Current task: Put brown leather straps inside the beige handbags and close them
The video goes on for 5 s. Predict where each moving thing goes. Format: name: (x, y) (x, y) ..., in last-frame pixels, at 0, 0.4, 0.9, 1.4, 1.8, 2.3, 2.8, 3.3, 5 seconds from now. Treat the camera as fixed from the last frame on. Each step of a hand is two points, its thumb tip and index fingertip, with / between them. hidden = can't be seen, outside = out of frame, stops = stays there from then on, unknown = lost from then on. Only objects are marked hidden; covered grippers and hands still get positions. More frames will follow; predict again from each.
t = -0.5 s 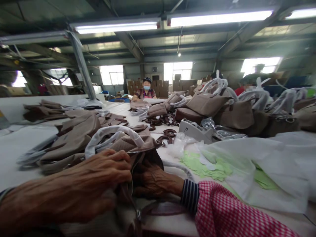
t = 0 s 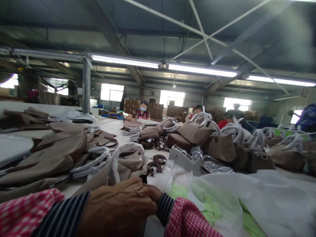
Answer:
beige handbag with wrapped handles: (101, 225) (102, 226) (81, 229) (101, 189) (104, 186) (101, 186) (98, 200) (91, 211) outside

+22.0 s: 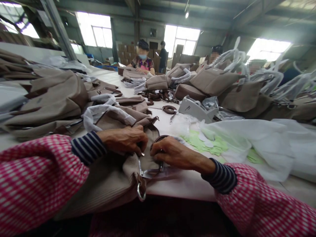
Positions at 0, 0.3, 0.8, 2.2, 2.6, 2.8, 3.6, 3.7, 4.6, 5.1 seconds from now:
beige handbag with wrapped handles: (116, 168) (117, 168) (117, 166) (112, 169) (111, 170) (111, 170) (113, 170) (113, 170) (120, 150) (114, 168)
coiled brown leather strap: (162, 140) (162, 156) (162, 156) (159, 158) (158, 159) (159, 158) (166, 148) (167, 148) (157, 160) (160, 159)
left hand: (141, 154)/(142, 152) (142, 148)/(144, 150) (142, 149)/(143, 150) (137, 143)/(134, 146) (139, 143)/(134, 147) (138, 143)/(135, 146) (134, 145)/(135, 145) (134, 147)/(136, 146) (140, 138)/(138, 142) (142, 140)/(138, 141)
right hand: (157, 157)/(154, 162) (153, 150)/(150, 152) (157, 150)/(150, 152) (141, 154)/(141, 142) (139, 152)/(141, 142) (140, 152)/(141, 141) (141, 150)/(140, 149) (141, 151)/(142, 150) (138, 141)/(143, 142) (146, 145)/(147, 141)

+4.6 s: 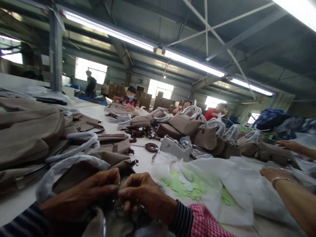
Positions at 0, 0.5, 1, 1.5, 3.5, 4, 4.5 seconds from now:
beige handbag with wrapped handles: (91, 207) outside outside outside hidden hidden (95, 217)
right hand: (119, 191)/(124, 192) (127, 196)/(128, 190) (124, 187)/(127, 189) (121, 187)/(123, 189) unknown

